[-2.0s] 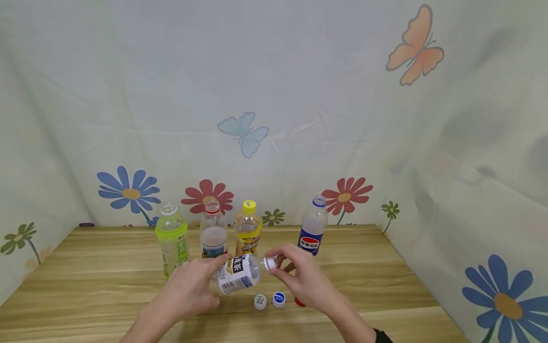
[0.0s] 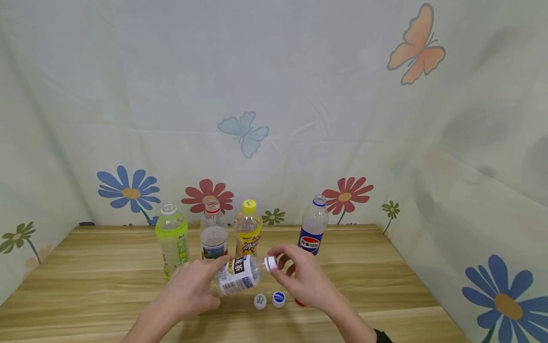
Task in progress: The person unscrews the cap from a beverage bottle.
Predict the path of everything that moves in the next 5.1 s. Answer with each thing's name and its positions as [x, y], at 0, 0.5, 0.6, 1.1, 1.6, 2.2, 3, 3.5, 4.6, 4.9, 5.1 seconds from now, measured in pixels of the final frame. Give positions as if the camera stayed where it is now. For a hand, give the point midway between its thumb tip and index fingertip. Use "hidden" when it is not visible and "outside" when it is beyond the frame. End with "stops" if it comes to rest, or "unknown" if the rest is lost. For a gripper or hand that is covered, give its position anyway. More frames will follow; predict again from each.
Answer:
white bottle cap: [271, 263] [271, 263] [271, 262] [271, 261] [271, 262] [271, 263] [272, 261] [277, 258] [296, 265] [303, 270] [308, 276]
right hand: [273, 260] [274, 253] [275, 253] [274, 257] [275, 258] [275, 260] [274, 258] [277, 256] [295, 264] [302, 269] [306, 273]

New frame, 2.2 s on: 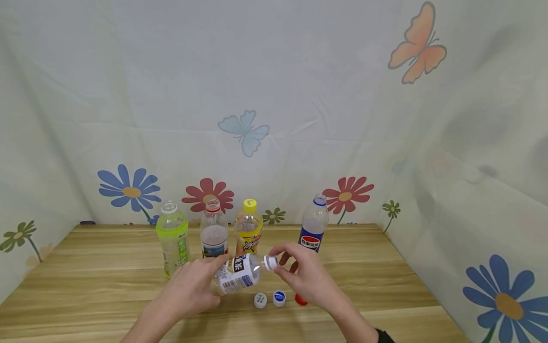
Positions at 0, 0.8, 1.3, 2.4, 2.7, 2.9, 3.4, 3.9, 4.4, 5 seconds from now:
white bottle cap: [271, 262] [272, 260] [277, 258] [296, 264] [303, 270] [308, 275] [316, 282] [318, 288] [318, 296] [319, 296]
right hand: [276, 259] [275, 257] [278, 256] [295, 263] [302, 268] [307, 273] [316, 279] [321, 285] [323, 291] [324, 291]

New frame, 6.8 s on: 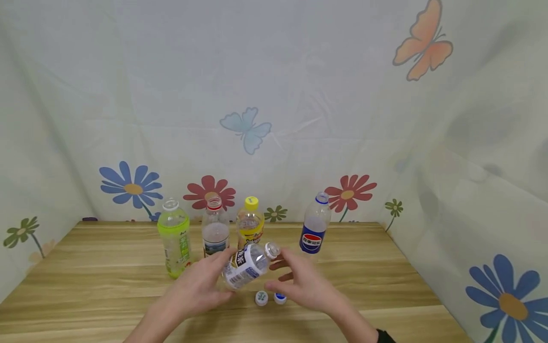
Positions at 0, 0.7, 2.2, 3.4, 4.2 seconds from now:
clear bottle with white label: [242, 269] [251, 271] [271, 254] [283, 246] [282, 240]
right hand: [269, 265] [264, 265] [281, 243] [290, 228] [288, 223]

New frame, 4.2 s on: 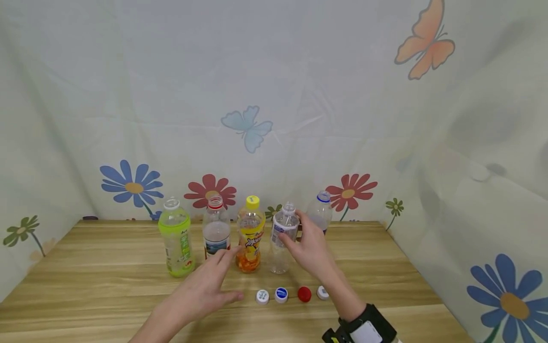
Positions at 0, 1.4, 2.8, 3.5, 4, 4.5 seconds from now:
clear bottle with yellow-orange label: [251, 237] [251, 237] [251, 237] [247, 239] [248, 244] [250, 248]
yellow bottle cap: [253, 201] [253, 201] [253, 201] [250, 205] [251, 209] [256, 213]
right hand: [289, 222] [288, 217] [256, 221] [255, 220] [257, 222] [259, 227]

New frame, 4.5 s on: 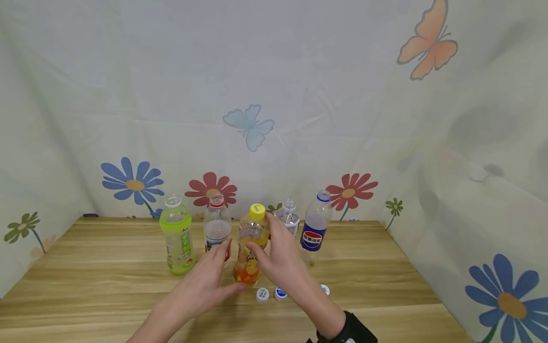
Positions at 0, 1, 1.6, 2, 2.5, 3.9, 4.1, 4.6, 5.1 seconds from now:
clear bottle with yellow-orange label: [251, 247] [245, 251] [245, 252] [244, 254] [245, 255] [243, 259] stops
yellow bottle cap: [257, 212] [265, 221] [271, 225] [273, 229] [277, 234] [279, 244] [279, 245] [279, 246] [276, 248]
right hand: [260, 226] [260, 234] [263, 238] [270, 231] [276, 230] [280, 241] [280, 242] [280, 243] [278, 247]

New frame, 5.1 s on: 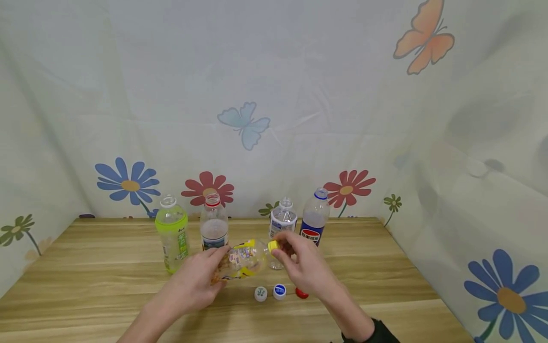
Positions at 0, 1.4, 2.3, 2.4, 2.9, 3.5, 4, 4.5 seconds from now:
clear bottle with yellow-orange label: [238, 261] [243, 271] [241, 271] [241, 271] [241, 271] [236, 267] stops
left hand: [235, 262] [239, 274] [240, 272] [240, 272] [239, 273] [234, 270] stops

